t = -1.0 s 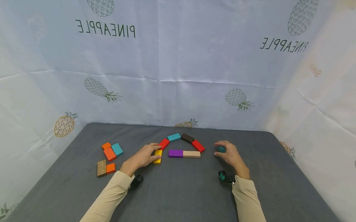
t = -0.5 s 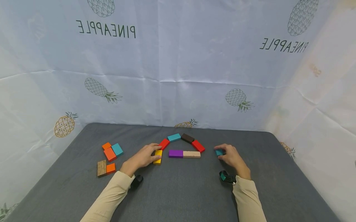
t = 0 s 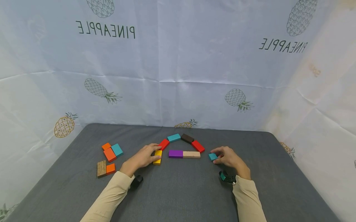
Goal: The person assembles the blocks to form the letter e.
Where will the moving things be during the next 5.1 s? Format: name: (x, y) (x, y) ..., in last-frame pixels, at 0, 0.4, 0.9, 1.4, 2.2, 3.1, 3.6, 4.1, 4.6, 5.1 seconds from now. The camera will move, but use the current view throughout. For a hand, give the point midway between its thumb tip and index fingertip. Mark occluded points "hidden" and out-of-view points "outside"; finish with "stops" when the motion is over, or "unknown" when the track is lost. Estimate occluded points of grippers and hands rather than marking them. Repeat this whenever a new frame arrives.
small teal square block: (213, 157) (210, 152) (204, 149) (196, 148) (180, 151) (165, 150) (165, 151) stops
right hand: (213, 160) (210, 156) (204, 152) (195, 151) (178, 154) (163, 153) (162, 155) (163, 156) (164, 156) (171, 154)

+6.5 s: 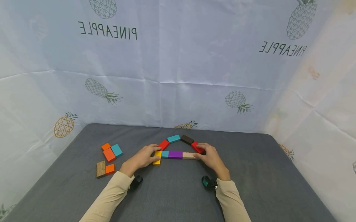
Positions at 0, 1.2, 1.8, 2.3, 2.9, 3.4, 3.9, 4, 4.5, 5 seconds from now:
left hand: (160, 155) (156, 154) (144, 158) (133, 158) (123, 161) (114, 164) (106, 168) (105, 170) (106, 171) (102, 174)

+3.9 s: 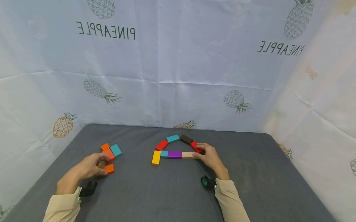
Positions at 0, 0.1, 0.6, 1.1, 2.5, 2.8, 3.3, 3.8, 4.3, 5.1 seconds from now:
brown wood-grain block: (101, 165) (101, 166) (101, 167) (101, 169) (129, 165) (134, 168) (140, 172) (141, 172) (149, 174) (155, 173)
left hand: (105, 169) (104, 170) (105, 171) (101, 174) (132, 172) (136, 175) (142, 179) (140, 176) (146, 178) (152, 178)

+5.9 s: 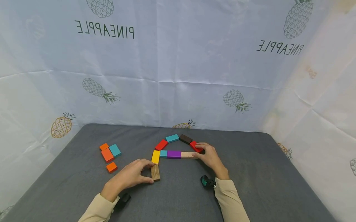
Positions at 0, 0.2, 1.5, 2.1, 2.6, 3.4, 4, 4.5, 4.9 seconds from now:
long red-orange block: (107, 155) (107, 155) hidden (108, 155) (108, 156) (111, 160) (112, 162) (118, 161) (128, 163)
left hand: (152, 177) (152, 177) (125, 155) (112, 155) (111, 158) (113, 162) (112, 165) (120, 164) (129, 167)

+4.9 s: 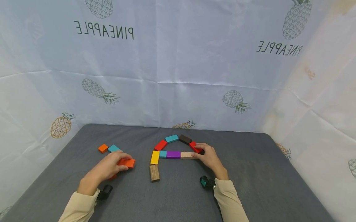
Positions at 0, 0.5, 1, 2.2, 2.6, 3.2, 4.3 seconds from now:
long red-orange block: (127, 163) (135, 167) (142, 171) (158, 184) (162, 189) (164, 195) (162, 189)
left hand: (129, 167) (137, 172) (143, 176) (160, 191) (163, 196) (165, 201) (160, 191)

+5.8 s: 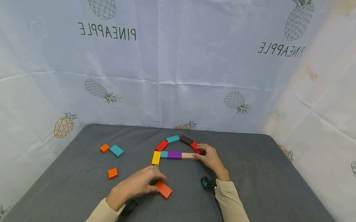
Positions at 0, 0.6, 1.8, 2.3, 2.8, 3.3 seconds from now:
left hand: (161, 189) (149, 172) (126, 153) (121, 153) (117, 155) (120, 156)

